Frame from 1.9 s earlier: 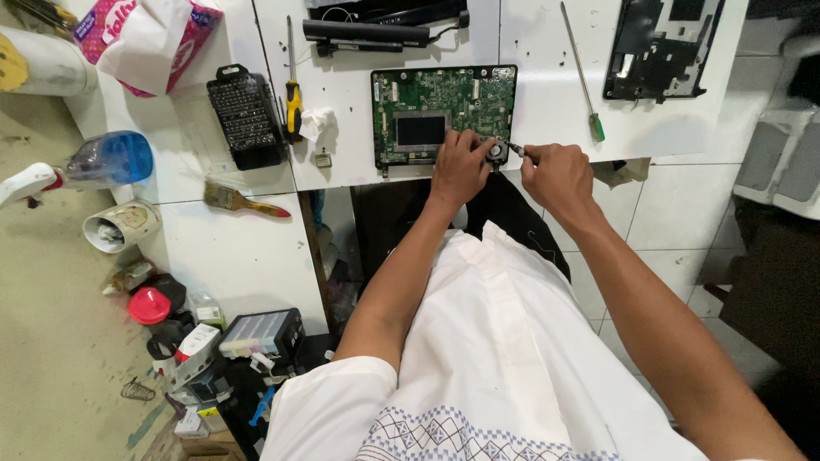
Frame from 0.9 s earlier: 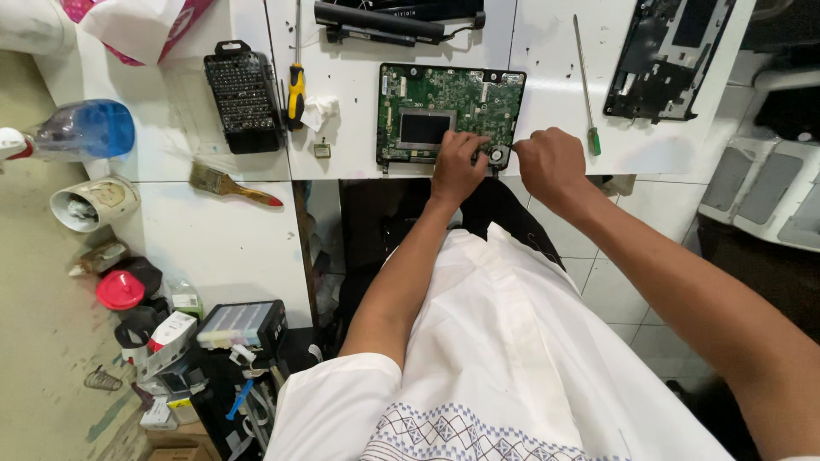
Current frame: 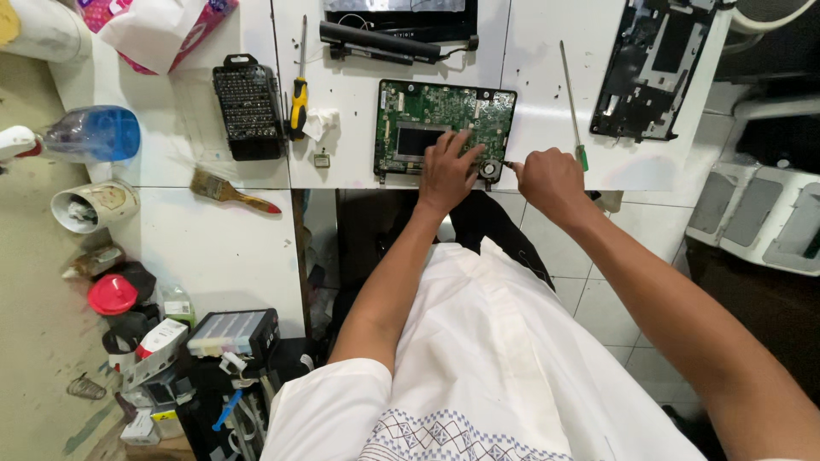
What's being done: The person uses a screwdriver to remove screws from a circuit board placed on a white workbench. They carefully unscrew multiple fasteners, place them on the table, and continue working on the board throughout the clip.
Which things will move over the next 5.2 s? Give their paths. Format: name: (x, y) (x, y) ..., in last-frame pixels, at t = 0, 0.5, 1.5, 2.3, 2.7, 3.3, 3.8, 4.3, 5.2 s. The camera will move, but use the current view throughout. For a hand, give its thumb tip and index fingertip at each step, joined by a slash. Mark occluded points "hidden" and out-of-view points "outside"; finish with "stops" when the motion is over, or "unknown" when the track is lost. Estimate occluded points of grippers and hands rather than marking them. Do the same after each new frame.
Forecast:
right hand: (520, 166)/(537, 185) (511, 171)/(515, 171) (524, 161)/(531, 178) (512, 164)/(520, 172) (505, 166)/(518, 171) (520, 163)/(535, 180) (516, 168)/(526, 178) (515, 161)/(535, 174) (517, 169)/(526, 181)

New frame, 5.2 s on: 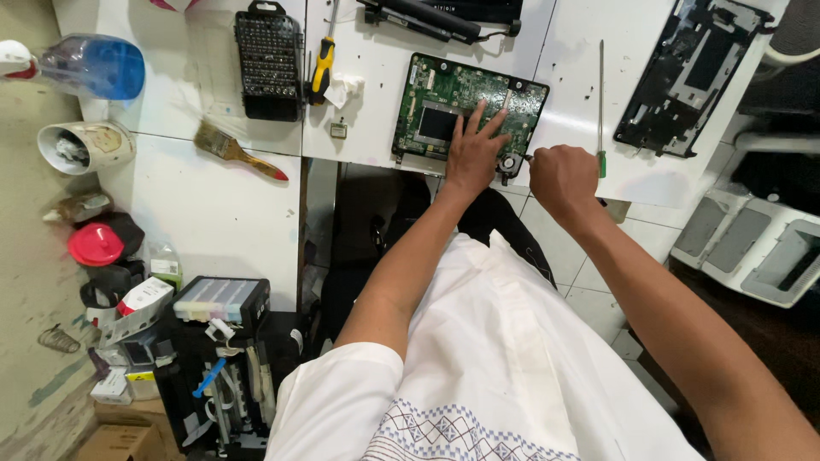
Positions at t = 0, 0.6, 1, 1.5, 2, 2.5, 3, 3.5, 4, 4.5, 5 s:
black and silver precision screwdriver: (529, 159) (533, 159) (531, 157) (533, 157) (558, 169) (552, 178) (534, 181) (530, 179) (533, 176) stops
left hand: (494, 160)/(506, 138) (473, 141)/(473, 118) (492, 139)/(471, 131) (488, 137)/(471, 129) (491, 137)/(473, 129) (473, 139)/(473, 131) (474, 151)/(470, 137) (475, 155)/(478, 143) (499, 155)/(502, 147) (501, 158)/(496, 155) (493, 168)/(490, 167)
right hand: (543, 164)/(550, 177) (551, 166)/(553, 172) (552, 164)/(555, 179) (555, 164)/(557, 180) (558, 170)/(562, 167) (546, 175)/(549, 170) (528, 176)/(531, 175) (524, 176)/(525, 172) (536, 177)/(537, 173) (541, 179)/(543, 175) (534, 179)/(535, 178)

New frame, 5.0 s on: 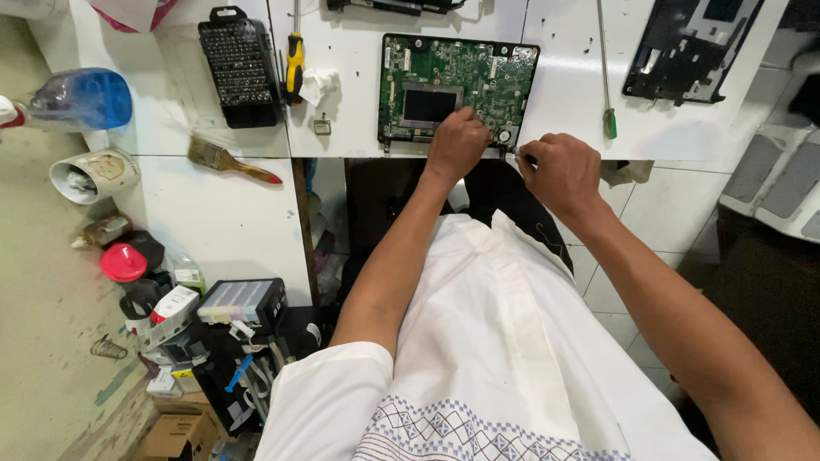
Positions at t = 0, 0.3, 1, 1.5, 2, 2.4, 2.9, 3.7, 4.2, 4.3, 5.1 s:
black and silver precision screwdriver: (525, 156) (528, 156) (521, 154) (502, 151) (504, 151) (499, 144) (500, 145) (504, 145) (500, 146) stops
left hand: (488, 143)/(484, 142) (490, 141)/(490, 132) (479, 142)/(479, 129) (478, 141)/(479, 134) (469, 121)/(468, 118) (469, 121)/(468, 118) (470, 123)/(469, 121) (470, 129)/(475, 110) (471, 129)/(474, 111) (473, 129)/(474, 108) (475, 125)/(465, 98)
right hand: (523, 155)/(524, 154) (522, 154)/(526, 151) (515, 151)/(520, 148) (505, 157)/(507, 159) (506, 151)/(530, 165) (501, 153)/(517, 155) (508, 155)/(518, 151) (509, 149)/(519, 145) (513, 149)/(522, 162) (504, 147)/(514, 155) (496, 143)/(522, 170)

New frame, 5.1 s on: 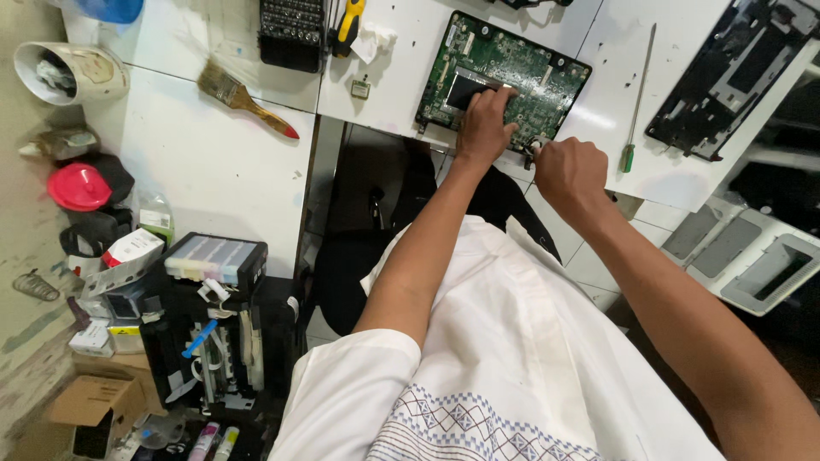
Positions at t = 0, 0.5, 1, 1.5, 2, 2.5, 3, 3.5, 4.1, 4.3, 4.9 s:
left hand: (515, 127)/(514, 98) (515, 128)/(513, 96) (516, 128)/(514, 96) (516, 122)/(513, 91) (518, 124)/(514, 91) (517, 128)/(512, 94) (517, 124)/(513, 93) (516, 118)/(510, 85) (517, 130)/(511, 93) (517, 127)/(513, 89) (504, 110)/(511, 85)
right hand: (537, 149)/(557, 180) (540, 151)/(563, 180) (556, 158)/(549, 171) (544, 154)/(561, 169) (549, 161)/(555, 169) (539, 162)/(544, 159) (544, 158)/(559, 165) (544, 160)/(550, 168) (545, 162)/(551, 161) (539, 163)/(540, 161) (538, 155)/(552, 159)

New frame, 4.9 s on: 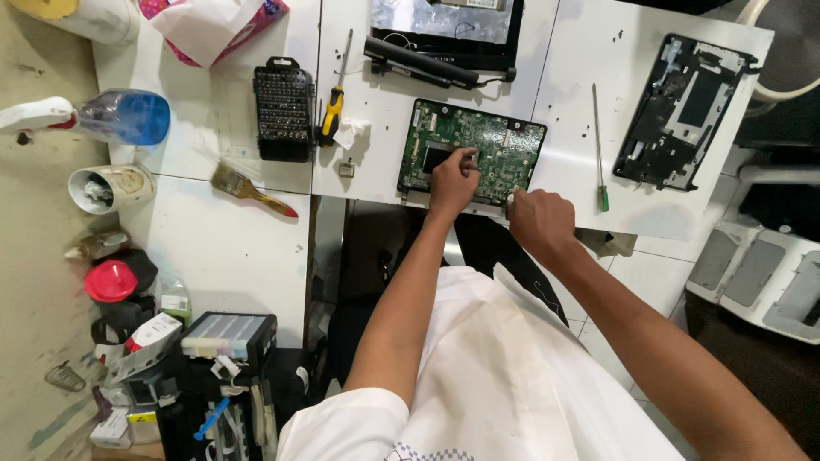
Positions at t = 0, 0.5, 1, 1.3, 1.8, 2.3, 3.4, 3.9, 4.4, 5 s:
black and silver precision screwdriver: (510, 202) (515, 204) (517, 204) (516, 205) (519, 209) (555, 213) (618, 241) (623, 245) (630, 251) (605, 236)
left hand: (472, 173)/(475, 152) (471, 171)/(476, 152) (471, 172)/(477, 154) (469, 171)/(476, 154) (469, 170)/(476, 155) (495, 174)/(499, 168) (546, 144)/(545, 136) (546, 121)/(546, 123) (552, 117)/(553, 122) (556, 198)/(553, 186)
right hand: (510, 208)/(524, 209) (521, 212)/(530, 219) (523, 209)/(527, 214) (519, 209)/(527, 212) (523, 209)/(530, 216) (550, 209)/(555, 210) (626, 245)/(625, 241) (628, 249)/(628, 248) (634, 251)/(632, 252) (608, 242)/(605, 241)

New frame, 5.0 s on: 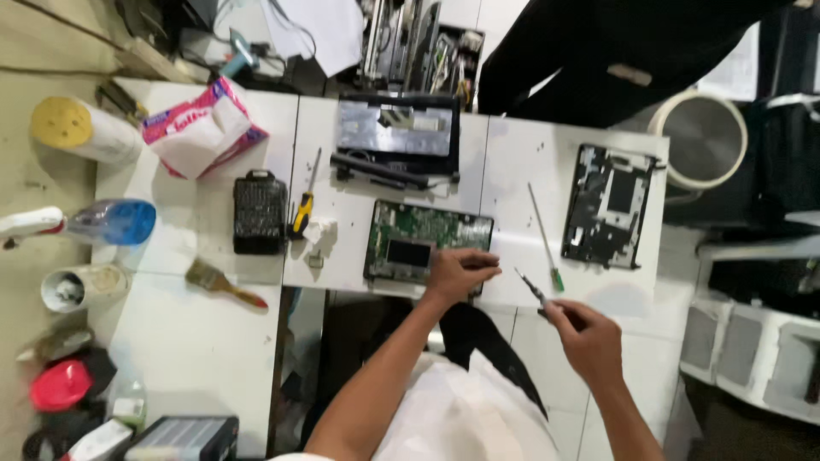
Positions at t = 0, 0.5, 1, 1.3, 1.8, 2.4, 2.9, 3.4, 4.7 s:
black and silver precision screwdriver: (547, 303) (522, 299) (513, 302) (518, 293) (516, 280) (509, 280) (506, 288) (513, 274) (518, 285)
tiny screw: hidden (480, 270) (472, 284) (477, 266) (468, 251) (460, 256) (458, 263) (476, 248) (487, 262)
left hand: (500, 271)/(496, 259) (481, 277)/(476, 258) (471, 287)/(472, 272) (474, 270)/(475, 253) (460, 254)/(461, 244) (453, 258)/(453, 249) (456, 268)/(459, 253) (473, 252)/(481, 231) (424, 286)/(428, 259)
right hand: (550, 308)/(548, 308) (523, 300)/(525, 292) (515, 304)/(515, 297) (513, 294)/(518, 285) (511, 283)/(518, 274) (502, 286)/(509, 276) (503, 289)/(505, 275) (517, 280)/(515, 271) (520, 290)/(526, 285)

